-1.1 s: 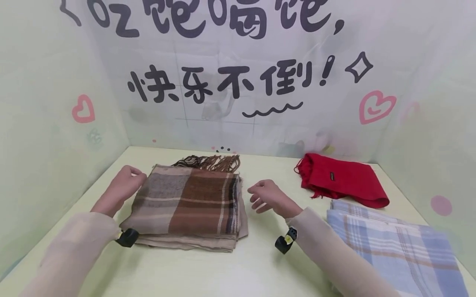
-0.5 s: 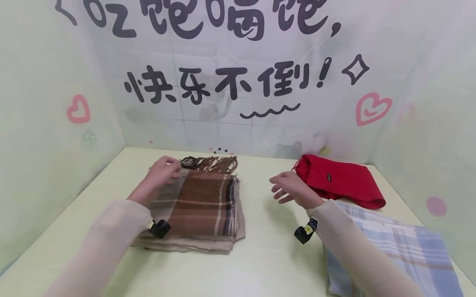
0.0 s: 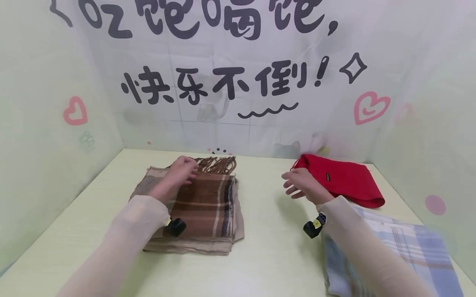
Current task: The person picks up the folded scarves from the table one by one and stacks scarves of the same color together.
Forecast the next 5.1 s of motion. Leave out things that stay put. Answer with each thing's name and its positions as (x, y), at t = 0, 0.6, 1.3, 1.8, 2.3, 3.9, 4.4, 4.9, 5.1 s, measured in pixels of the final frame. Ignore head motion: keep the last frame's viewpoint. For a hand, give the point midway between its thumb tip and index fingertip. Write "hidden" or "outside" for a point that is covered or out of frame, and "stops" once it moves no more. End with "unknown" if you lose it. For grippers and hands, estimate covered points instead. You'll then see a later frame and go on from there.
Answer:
left hand: (189, 163) (212, 151) (245, 149) (261, 153) (274, 160) (295, 173) stops
right hand: (277, 177) (304, 169) (338, 167) (362, 171) (368, 174) (363, 186) (355, 186) (353, 183) (352, 183)

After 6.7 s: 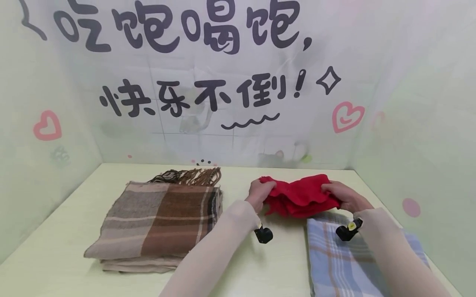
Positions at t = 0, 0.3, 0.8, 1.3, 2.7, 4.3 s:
red folded scarf: (298, 196) (289, 199) (279, 203) (276, 207) (279, 216) (280, 216)
left hand: (265, 186) (257, 187) (250, 195) (246, 204) (245, 218) (265, 204)
right hand: (315, 191) (304, 193) (292, 197) (290, 202) (300, 219) (332, 211)

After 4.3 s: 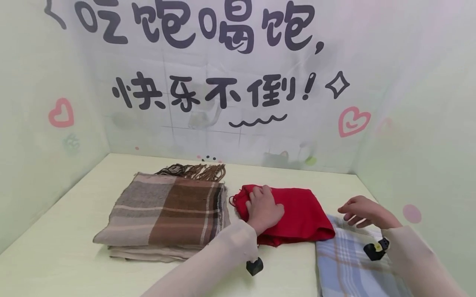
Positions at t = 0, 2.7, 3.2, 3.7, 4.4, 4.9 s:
light blue plaid scarf: (374, 266) (379, 263) (381, 265) (390, 265) (394, 248) (353, 226)
left hand: (269, 202) (325, 247) (332, 253) (340, 254) (341, 231) (305, 207)

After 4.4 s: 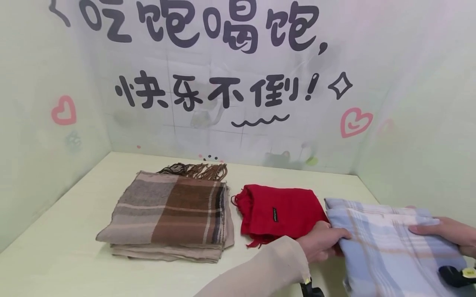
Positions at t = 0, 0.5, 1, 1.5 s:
light blue plaid scarf: (396, 248) (355, 226) (317, 208) hidden
left hand: (343, 231) (307, 207) (274, 192) unknown
right hand: (397, 223) (363, 204) (328, 188) unknown

